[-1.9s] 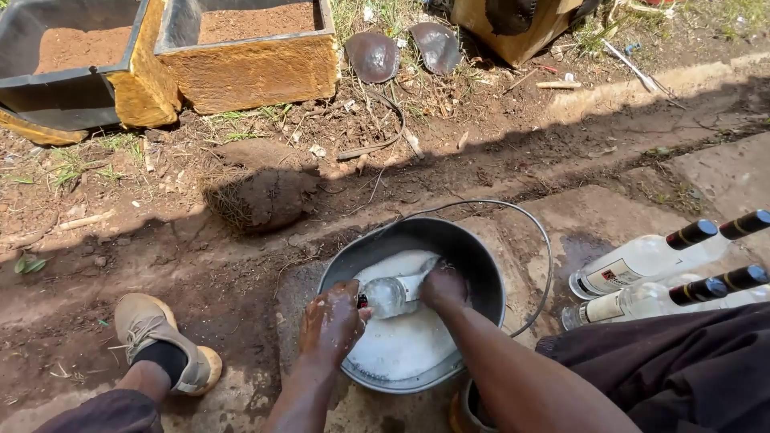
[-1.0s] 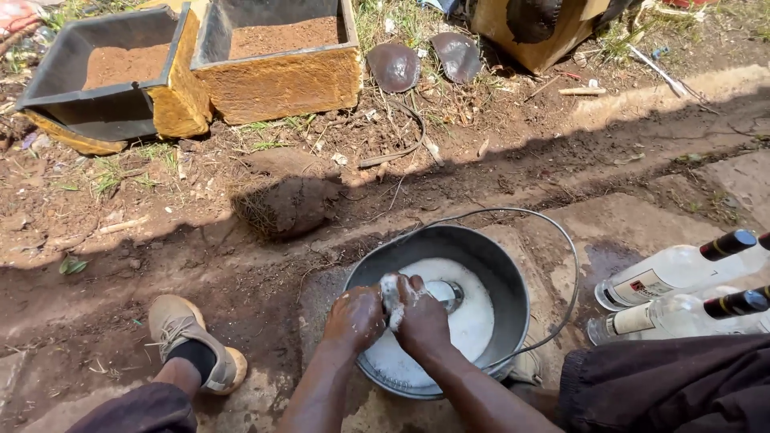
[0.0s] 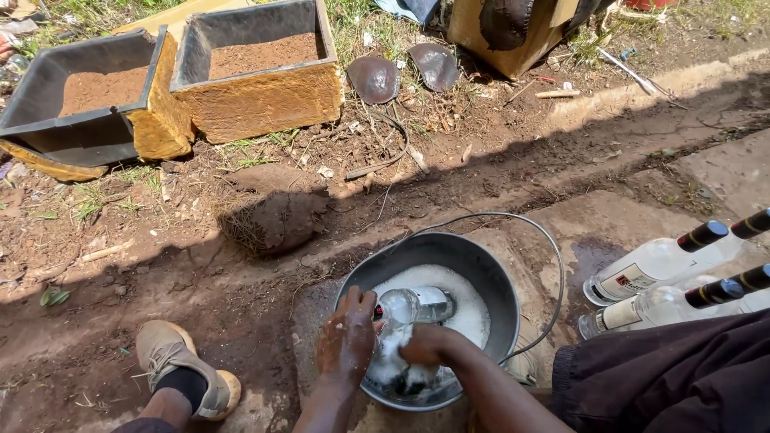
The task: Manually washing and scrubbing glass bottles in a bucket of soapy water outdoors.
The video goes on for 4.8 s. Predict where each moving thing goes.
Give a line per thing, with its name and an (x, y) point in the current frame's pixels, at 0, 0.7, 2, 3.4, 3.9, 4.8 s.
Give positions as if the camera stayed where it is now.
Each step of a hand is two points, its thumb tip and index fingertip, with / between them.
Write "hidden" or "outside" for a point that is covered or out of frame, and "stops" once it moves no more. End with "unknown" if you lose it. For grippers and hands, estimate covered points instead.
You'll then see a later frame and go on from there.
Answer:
dark soapy scrubbing cloth: (395, 358) (395, 301) (436, 348) hidden hidden (455, 284)
left hand: (383, 326)/(371, 303) (377, 333)/(373, 316) (384, 332)/(379, 306) (390, 307)/(374, 313) (389, 322)/(385, 318) (390, 322)/(365, 306)
right hand: (404, 350)/(409, 359) (397, 326)/(411, 290) (419, 341)/(424, 338) (420, 359)/(422, 357) (421, 368)/(423, 360) (433, 294)/(436, 299)

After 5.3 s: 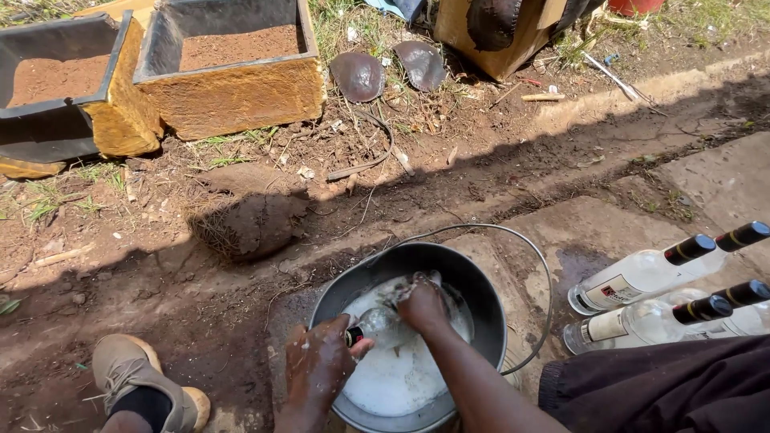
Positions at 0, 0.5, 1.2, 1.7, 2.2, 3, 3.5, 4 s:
clear glass bottle with black cap: (385, 318) (391, 328) (400, 329) (397, 323) (407, 327) (393, 331) (406, 330) (397, 313)
dark soapy scrubbing cloth: (421, 285) (414, 297) (371, 337) (367, 331) (370, 326) (401, 298) (375, 314) (391, 309)
left hand: (372, 342)/(350, 321) (367, 351)/(353, 325) (334, 353)/(353, 293) (343, 298)/(358, 329) (339, 343)/(351, 296) (337, 341)/(351, 292) (350, 326)/(352, 308) (401, 305)/(360, 270)
right hand: (407, 301)/(410, 285) (410, 296)/(415, 310) (369, 361)/(359, 308) (382, 369)/(369, 318) (377, 345)/(372, 330) (401, 300)/(411, 305) (370, 321)/(356, 307) (375, 312)/(373, 285)

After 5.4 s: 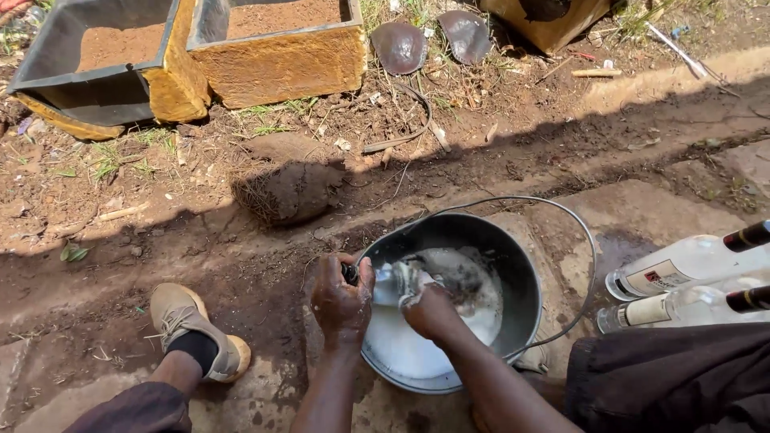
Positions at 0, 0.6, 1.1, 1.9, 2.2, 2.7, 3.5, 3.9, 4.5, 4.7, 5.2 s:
clear glass bottle with black cap: (386, 284) (391, 276) (403, 273) (404, 279) (383, 307) (386, 305) (390, 298) (382, 302) (389, 290) (413, 291) (424, 274)
dark soapy scrubbing cloth: (409, 281) (401, 268) (392, 253) (377, 274) hidden hidden hidden (399, 322) (409, 276) (406, 286) (399, 320)
left hand: (365, 261)/(351, 264) (363, 259)/(354, 267) (357, 261)/(353, 270) (367, 288)/(365, 275) (352, 310)/(356, 316) (354, 320)/(354, 316) (363, 303)/(358, 314) (370, 305)/(364, 315) (361, 299)/(364, 307) (384, 285)/(367, 277) (367, 258)/(398, 263)
right hand: (405, 317)/(414, 320) (430, 293)/(433, 285) (368, 310)/(361, 261) (382, 297)/(369, 257) (394, 321)/(396, 276) (413, 292)/(413, 291) (412, 264)/(414, 273) (379, 281)/(377, 295) (412, 272)/(397, 265) (454, 296)/(452, 297) (418, 302)/(415, 304)

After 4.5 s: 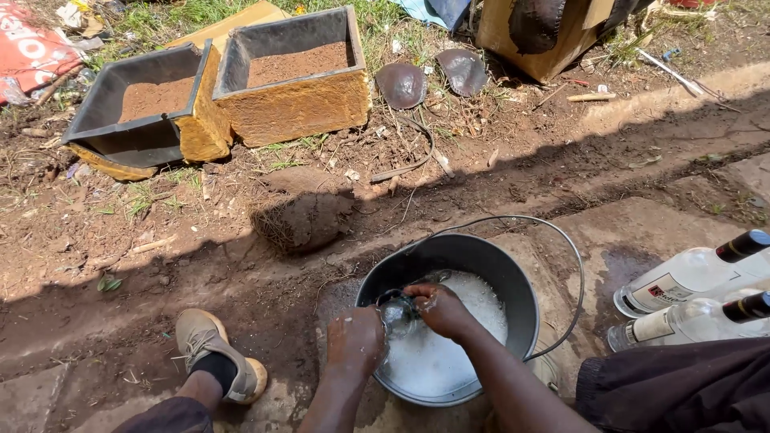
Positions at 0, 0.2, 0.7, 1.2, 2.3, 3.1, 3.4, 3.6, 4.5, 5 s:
clear glass bottle with black cap: (396, 316) (417, 317) (426, 300) (433, 304) (431, 307) (441, 315) (430, 308) (415, 302) (423, 322) (391, 298)
dark soapy scrubbing cloth: (415, 303) (412, 312) (403, 344) (388, 301) (416, 355) (402, 298) (411, 301) (425, 299) (413, 292) (405, 288)
left hand: (369, 326)/(373, 333) (389, 311)/(374, 304) (373, 285)/(402, 290) (366, 280)/(404, 273) (376, 276)/(400, 287) (373, 280)/(391, 283) (367, 284)/(389, 277) (379, 279)/(393, 290) (407, 279)/(407, 282) (369, 278)/(374, 254)
right hand: (418, 299)/(404, 293) (462, 323)/(461, 324) (421, 326)/(418, 329) (392, 313)/(386, 274) (445, 366)/(447, 361) (391, 303)/(394, 305) (418, 270)/(435, 275) (437, 260)/(441, 270) (450, 310)/(460, 323) (403, 300)/(409, 286)

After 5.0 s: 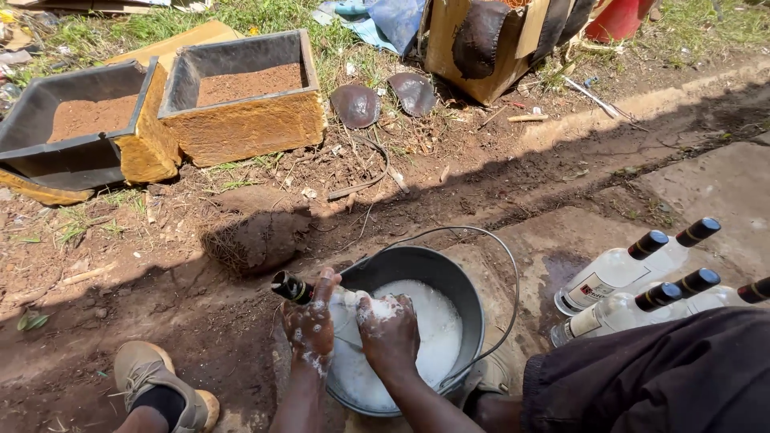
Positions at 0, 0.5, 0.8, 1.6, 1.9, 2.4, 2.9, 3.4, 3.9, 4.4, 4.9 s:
clear glass bottle with black cap: (349, 310) (308, 316) (314, 303) (300, 322) (315, 330) (364, 343) (348, 333) (368, 341) (365, 318) (374, 336) (379, 341)
dark soapy scrubbing cloth: (363, 301) (395, 310) (389, 324) (321, 312) (335, 304) (427, 306) (360, 312) (430, 314) (369, 306) (390, 312) (414, 343)
left hand: (325, 292)/(330, 268) (245, 287)/(259, 297) (219, 286)/(236, 293) (272, 288)/(276, 295) (318, 303)/(320, 291) (374, 317)/(358, 289) (336, 282)/(340, 308) (340, 297)/(343, 304) (345, 290)/(366, 290) (336, 292)/(347, 315) (353, 274)/(366, 297)
right hand: (361, 313)/(367, 298) (388, 274)/(377, 283) (392, 275)/(370, 282) (316, 310)/(312, 284) (334, 298)/(324, 288) (401, 311)/(409, 313) (371, 311)/(395, 290) (416, 351)/(417, 350) (366, 308)/(374, 298) (392, 310)/(398, 308) (406, 330)/(410, 338)

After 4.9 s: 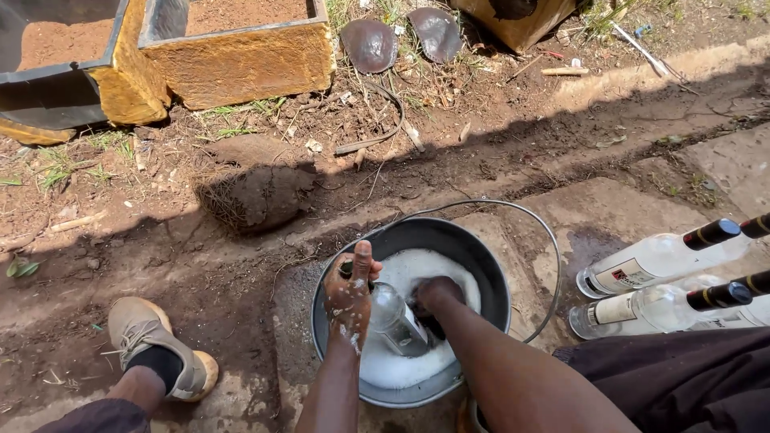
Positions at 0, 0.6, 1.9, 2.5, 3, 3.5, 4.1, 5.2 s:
clear glass bottle with black cap: (390, 315) (356, 298) (356, 328) (297, 320) (308, 320) (305, 325) (325, 299) (389, 279)
dark soapy scrubbing cloth: (421, 310) (354, 278) hidden (383, 312) (399, 317) (381, 329) (376, 312) (377, 255)
left hand: (364, 241)/(377, 267) (340, 256)/(340, 264) (322, 270)/(327, 285) (176, 310)/(207, 318) (187, 305)/(218, 325) (184, 311)/(202, 333) (260, 297)/(277, 314) (410, 264)/(395, 251)
right hand: (414, 297)/(417, 305) (350, 297)/(356, 253) (339, 289)/(343, 300) (379, 268)/(386, 271) (398, 275)/(409, 283) (388, 274)/(384, 286) (400, 276)/(402, 291) (383, 252)/(388, 240)

